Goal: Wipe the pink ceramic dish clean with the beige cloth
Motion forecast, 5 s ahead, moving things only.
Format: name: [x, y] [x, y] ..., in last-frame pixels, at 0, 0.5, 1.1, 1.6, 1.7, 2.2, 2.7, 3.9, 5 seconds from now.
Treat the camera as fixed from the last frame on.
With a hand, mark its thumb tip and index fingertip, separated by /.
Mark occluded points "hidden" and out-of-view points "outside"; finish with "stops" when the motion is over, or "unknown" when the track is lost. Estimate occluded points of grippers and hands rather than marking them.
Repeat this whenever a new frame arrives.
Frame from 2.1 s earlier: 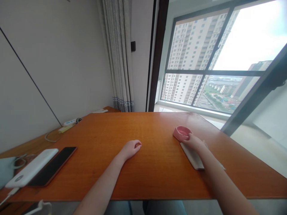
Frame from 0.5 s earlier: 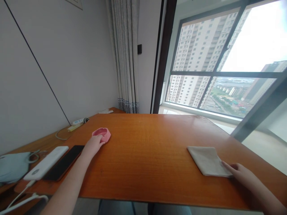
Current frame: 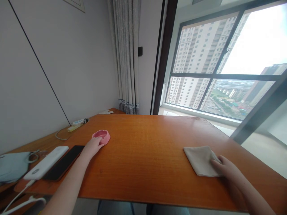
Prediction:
pink ceramic dish: [101, 137] [101, 138] [101, 138] [101, 138] [101, 138] [101, 138] [101, 138] [101, 137] [147, 146]
beige cloth: [202, 161] [135, 160] [90, 165] [86, 165] stops
left hand: [103, 144]/[104, 138] [128, 154]/[126, 146] [86, 158]/[82, 149] [116, 153]/[116, 145] [129, 150]/[131, 144] [151, 150]/[154, 149] [150, 150]/[155, 150] [108, 138]/[105, 136] [146, 158]/[147, 156]
right hand: [210, 159]/[213, 162] [146, 157]/[143, 152] [158, 152]/[157, 152] [163, 149]/[162, 148] [160, 145]/[159, 144] [150, 147]/[146, 143] [149, 148]/[146, 144] [146, 144]/[147, 151] [152, 144]/[148, 143]

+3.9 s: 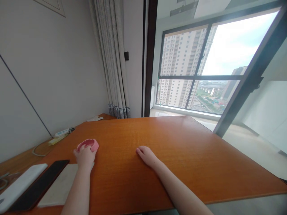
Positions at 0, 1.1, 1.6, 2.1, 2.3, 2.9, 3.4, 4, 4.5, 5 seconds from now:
pink ceramic dish: [88, 147] [137, 151] [136, 152] [136, 153] [136, 153] [135, 157] [135, 157] [134, 152] [131, 147] [128, 142]
beige cloth: [64, 184] [64, 184] [64, 184] [72, 184] [74, 184] [136, 143] [150, 137] [138, 150] [139, 145] [133, 147]
left hand: [96, 147]/[93, 146] [137, 163]/[138, 161] [105, 150]/[104, 142] unknown
right hand: [137, 149]/[139, 155] [143, 148]/[138, 147] [144, 149]/[139, 146] [144, 149]/[139, 144] [144, 149]/[138, 144] [150, 135]/[139, 136] [151, 139]/[150, 134] [140, 156]/[139, 157] [135, 154]/[137, 151] [134, 154]/[133, 153]

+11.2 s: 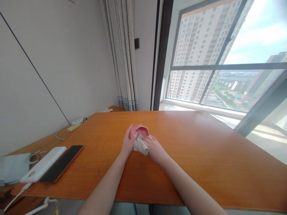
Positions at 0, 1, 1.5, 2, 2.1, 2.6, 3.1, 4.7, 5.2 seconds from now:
pink ceramic dish: [140, 133] [144, 132] [138, 135] [142, 134] [144, 135] [148, 149] [145, 138] [149, 145] [147, 141]
beige cloth: [141, 145] [145, 143] [159, 130] [149, 137] [152, 136] [153, 139] hidden [153, 134] [153, 133]
left hand: [136, 132]/[133, 126] [139, 132]/[137, 127] [134, 132]/[135, 130] [139, 132]/[139, 130] [140, 132]/[141, 131] [142, 136]/[150, 141] [140, 134]/[143, 131] [142, 135]/[149, 136] [140, 131]/[148, 131]
right hand: [144, 146]/[141, 146] [144, 144]/[142, 144] [155, 136]/[154, 125] [147, 139]/[148, 129] [149, 137]/[149, 130] [153, 142]/[150, 140] unknown

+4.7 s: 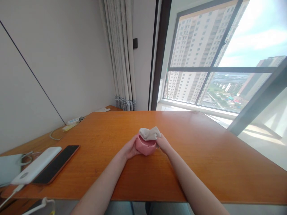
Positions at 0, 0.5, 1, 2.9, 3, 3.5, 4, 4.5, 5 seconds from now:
pink ceramic dish: [146, 145] [144, 140] [145, 144] [144, 141] [147, 142] [146, 147] [143, 136] [147, 141] [142, 135]
beige cloth: [150, 134] [150, 133] [149, 135] hidden [151, 134] [150, 134] [154, 130] [155, 128] [154, 130]
left hand: [139, 134]/[146, 135] [137, 131]/[146, 130] [141, 135]/[144, 134] [142, 135]/[140, 131] [142, 135]/[144, 131] [141, 136]/[146, 138] [137, 132]/[139, 129] [136, 131]/[146, 133] [136, 131]/[139, 127]

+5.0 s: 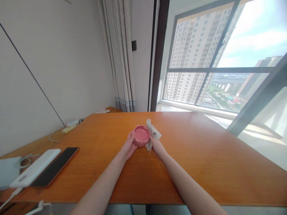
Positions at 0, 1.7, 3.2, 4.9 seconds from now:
pink ceramic dish: [141, 136] [144, 138] [145, 149] [141, 139]
left hand: [135, 132]/[138, 129] [136, 133]/[143, 132] [139, 135]/[145, 139] [136, 133]/[140, 132]

